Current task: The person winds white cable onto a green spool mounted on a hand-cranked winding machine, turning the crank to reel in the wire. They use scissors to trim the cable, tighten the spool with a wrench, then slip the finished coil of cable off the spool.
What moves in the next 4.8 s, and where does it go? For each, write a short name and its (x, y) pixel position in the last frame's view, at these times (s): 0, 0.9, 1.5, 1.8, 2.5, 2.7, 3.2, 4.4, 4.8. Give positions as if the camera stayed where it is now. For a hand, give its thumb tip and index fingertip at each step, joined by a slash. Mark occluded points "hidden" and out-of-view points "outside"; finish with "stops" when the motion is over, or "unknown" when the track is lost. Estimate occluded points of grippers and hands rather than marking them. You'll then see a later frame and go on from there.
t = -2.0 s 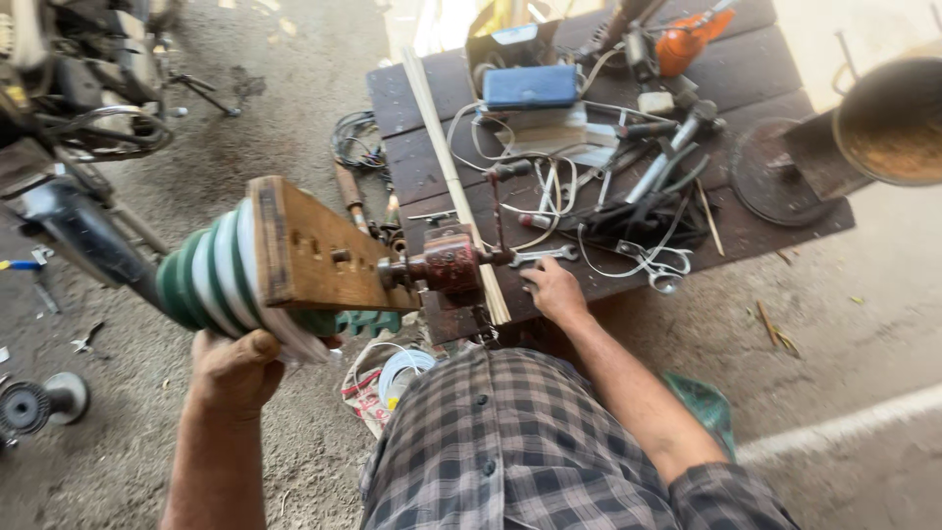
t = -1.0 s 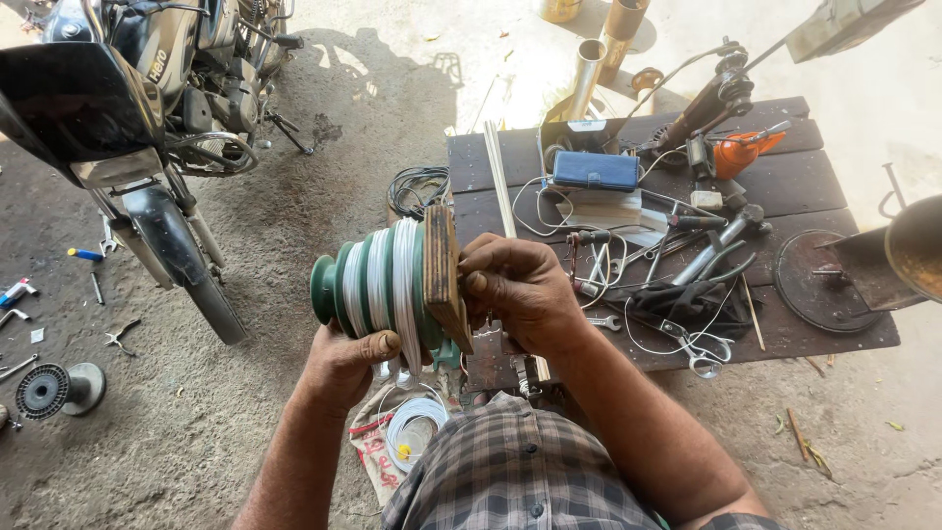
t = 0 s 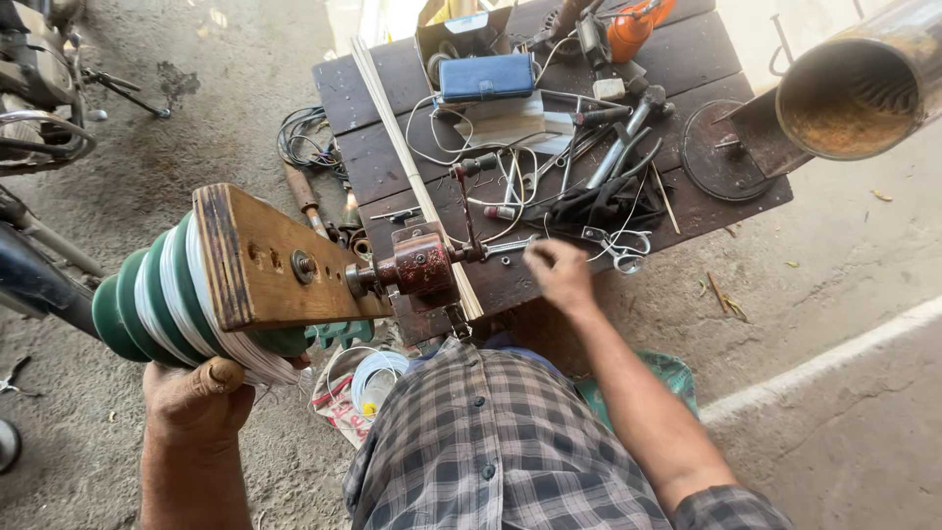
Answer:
green stepped spool on wooden arm: (191, 291) (240, 267) (237, 271) (239, 268) (241, 265) (240, 267) (240, 267) (237, 270) (231, 270)
coil of white cable: (180, 302) (240, 273) (238, 270) (242, 269) (241, 265) (242, 266) (240, 267) (237, 271) (232, 272)
metal hex nut: (533, 253) (474, 204) (335, 237) (329, 235) (336, 231) (338, 228) (324, 230) (325, 244) (329, 242)
left hand: (221, 369)/(238, 278) (262, 331)/(275, 276) (263, 338)/(283, 272) (264, 338)/(285, 270) (262, 334)/(283, 271) (265, 332)/(284, 269) (263, 334)/(283, 272) (261, 339)/(278, 270) (254, 339)/(269, 264)
right hand: (517, 246)/(520, 236) (489, 208)/(489, 183) (352, 257)/(335, 234) (342, 253)/(322, 228) (341, 249)/(355, 236) (337, 240)/(369, 239) (327, 248)/(331, 238) (326, 267)/(320, 230) (324, 264)/(341, 244)

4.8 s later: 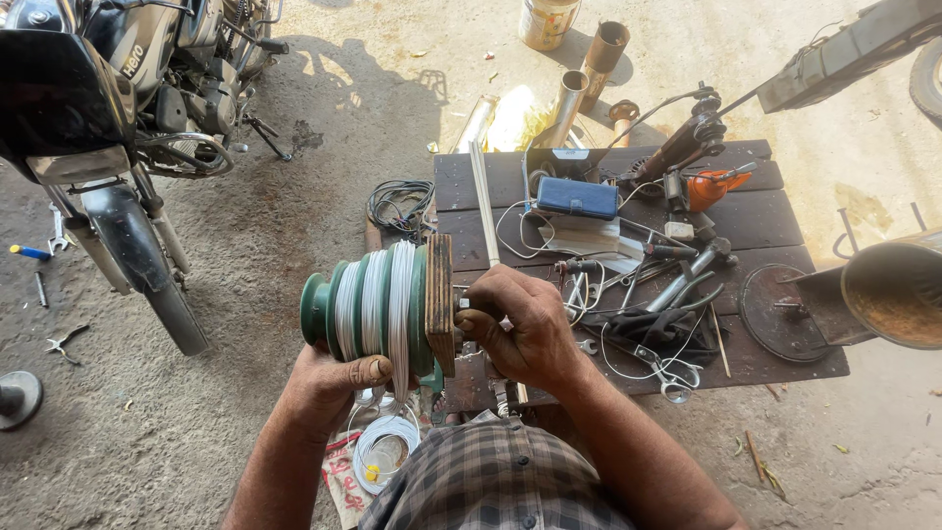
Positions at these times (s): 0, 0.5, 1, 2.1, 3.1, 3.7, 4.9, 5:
green stepped spool on wooden arm: (375, 305) (376, 307) (375, 306) (374, 307) (373, 307) (343, 299) (356, 302) (361, 302)
coil of white cable: (375, 306) (373, 309) (372, 310) (374, 308) (373, 308) (326, 296) (346, 301) (358, 305)
left hand: (383, 365)/(395, 307) (382, 365)/(396, 311) (381, 367)/(396, 310) (384, 369)/(399, 311) (381, 368)/(399, 312) (376, 341)/(379, 300) (377, 363)/(377, 292) (357, 373)/(363, 295)
right hand: (461, 320)/(467, 308) (464, 315)/(469, 321) (464, 323)/(465, 294) (470, 318)/(475, 318) (472, 306)/(477, 314) (441, 301)/(443, 330) (455, 328)/(450, 320) (466, 320)/(464, 326)

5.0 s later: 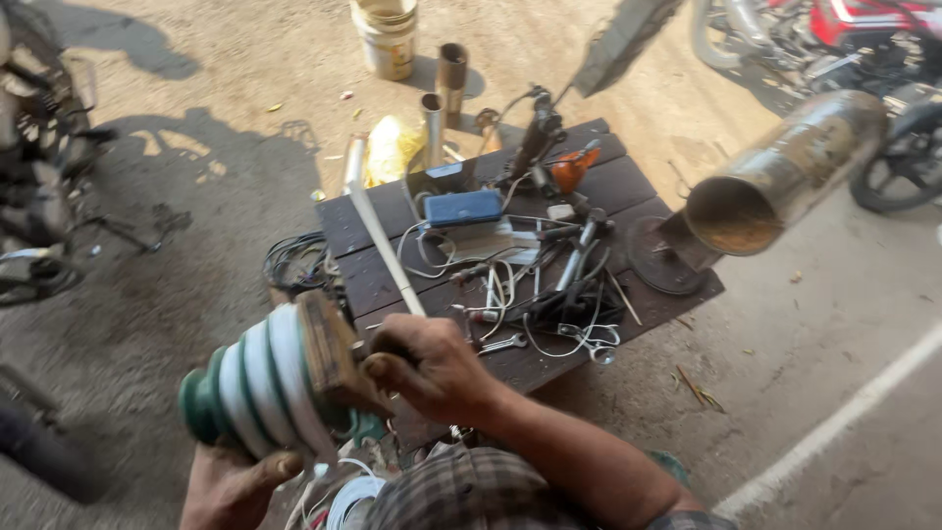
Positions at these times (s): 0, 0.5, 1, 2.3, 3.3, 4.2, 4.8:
green stepped spool on wooden arm: (265, 383) (304, 372) (327, 357) (310, 360) stops
coil of white cable: (265, 386) (316, 396) (320, 391) (311, 434) (276, 396) (224, 455) outside
left hand: (285, 457)/(269, 374) (283, 411)/(233, 339) (320, 371)/(323, 353) (290, 447)/(293, 354) (320, 394)/(333, 346) (212, 463)/(192, 452) outside
right hand: (379, 362)/(383, 368) (364, 514)/(341, 430) (311, 498)/(288, 472) (325, 521)/(301, 489) (229, 485)/(250, 497) outside/(207, 463) (305, 522)/(262, 502)

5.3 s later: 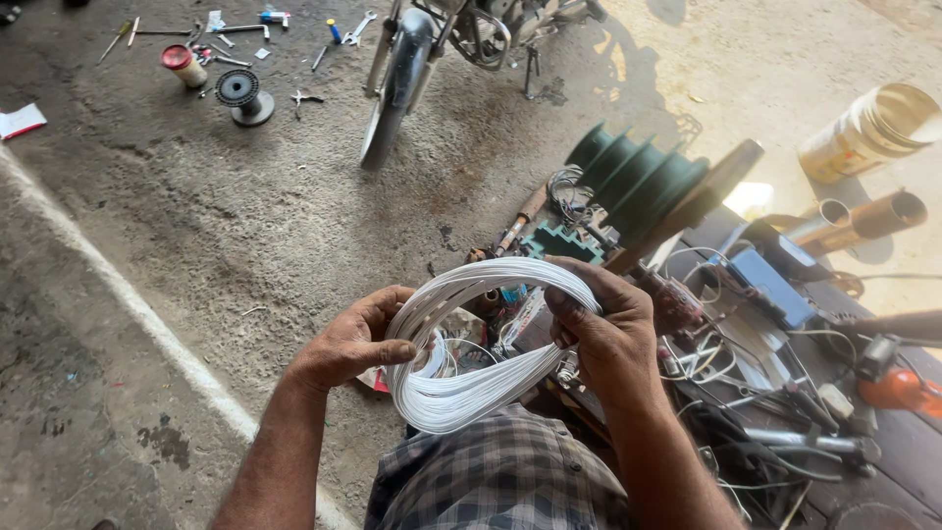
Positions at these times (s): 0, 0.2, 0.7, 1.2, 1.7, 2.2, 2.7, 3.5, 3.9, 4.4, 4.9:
green stepped spool on wooden arm: (648, 188) (648, 188) (648, 188) (648, 188) (648, 188) (630, 185) (586, 182) (599, 180) (609, 177) (600, 180) (604, 183)
coil of white cable: (483, 342) (500, 359) (534, 350) (505, 337) (430, 324) (474, 326) (480, 311) (503, 334) (512, 328) (504, 319) (489, 313)
silver open-ended wrench: (652, 386) (652, 386) (652, 386) (652, 386) (652, 386) (652, 386) (652, 386) (670, 379) (655, 402) (721, 414) (717, 324)
left hand: (413, 354)/(426, 302) (452, 360)/(459, 276) (540, 395)/(588, 300) (435, 287)/(433, 283) (560, 268)/(562, 212) (647, 269)/(644, 235) (600, 282)/(600, 235) (618, 263)/(614, 224) (621, 262)/(629, 227) (613, 269)/(613, 247) (619, 271)/(622, 248)
right hand: (554, 295)/(549, 262) (562, 321)/(553, 289) (550, 380)/(547, 336) (531, 341)/(537, 313) (441, 361)/(445, 308) (513, 413)/(509, 358) (654, 418)/(655, 413) (647, 391)/(657, 375) (646, 397)/(657, 397) (724, 432)/(714, 423) (684, 365)/(702, 364)

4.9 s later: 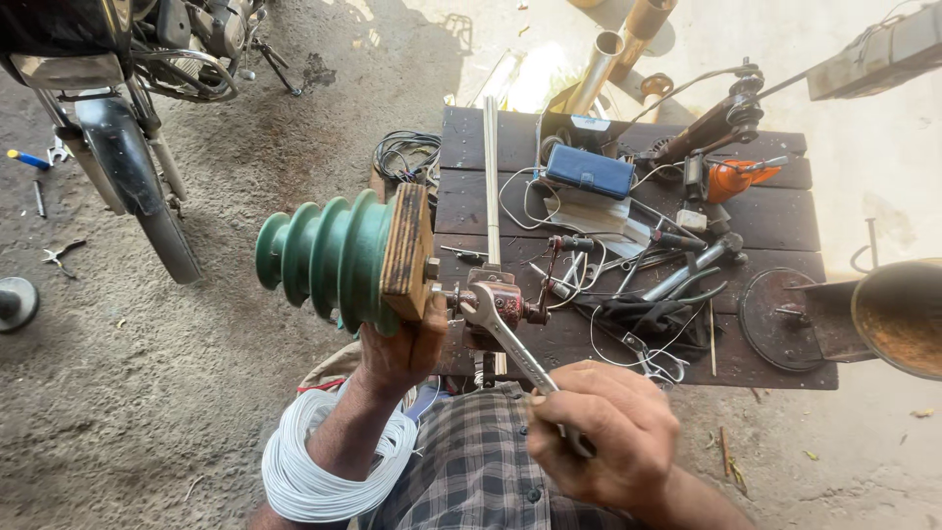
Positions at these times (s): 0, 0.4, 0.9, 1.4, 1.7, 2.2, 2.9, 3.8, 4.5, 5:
green stepped spool on wooden arm: (346, 258) (354, 258) (369, 254) (367, 250) (366, 250) (358, 252) (367, 250) stops
coil of white cable: (339, 459) (319, 450) (328, 443) (326, 443) (327, 442) (320, 445) (316, 438) (318, 441) (304, 433) (313, 440)
silver open-ended wrench: (523, 361) (453, 339) (476, 190) (496, 242) (507, 254) (468, 278) (492, 174) (450, 290) (457, 264) (479, 208)
metal hex nut: (431, 269) (436, 272) (462, 258) (478, 250) (475, 254) (426, 267) hidden hidden hidden hidden
left hand: (436, 304)/(424, 282) (441, 304)/(440, 280) (450, 296)/(445, 291) (447, 297)/(445, 294) (447, 290)/(446, 293) (445, 298)/(446, 303) (447, 297)/(447, 296) (450, 287)/(442, 302) (458, 299)/(472, 278) (448, 296)/(442, 305)
right hand: (524, 415)/(537, 402) (422, 398)/(445, 385) (464, 71)/(469, 101) (498, 202)/(496, 237) (518, 245)/(526, 241) (454, 271)/(481, 266) (457, 62)/(455, 42) (426, 314)/(384, 330) (427, 236)/(421, 183) (445, 30)/(450, 9)

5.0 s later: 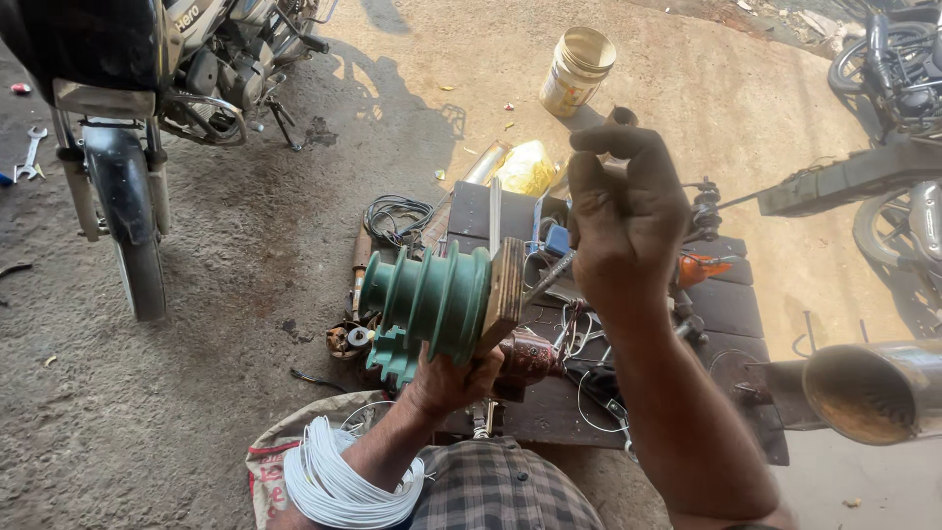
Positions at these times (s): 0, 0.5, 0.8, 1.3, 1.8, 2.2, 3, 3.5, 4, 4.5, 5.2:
green stepped spool on wooden arm: (439, 297) (418, 305) (422, 305) (417, 294) (433, 289) (445, 283) (448, 328) stops
coil of white cable: (350, 478) (375, 501) (416, 512) (433, 521) (407, 507) (395, 504) outside outside outside outside outside
silver open-ended wrench: (553, 274) (593, 397) (543, 412) stops
metal hex nut: hidden (472, 315) (461, 313) (458, 298) (480, 283) hidden hidden hidden hidden hidden hidden
left hand: (486, 348)/(481, 355) (469, 344)/(472, 308) (468, 345)/(451, 288) (465, 336)/(447, 284) (478, 322)/(477, 298) (500, 319)/(486, 320) outside outside outside outside outside
right hand: (586, 156)/(586, 143) (633, 331)/(631, 339) (570, 387)/(575, 388) (577, 405)/(583, 391) outside/(464, 480) outside outside outside outside outside outside

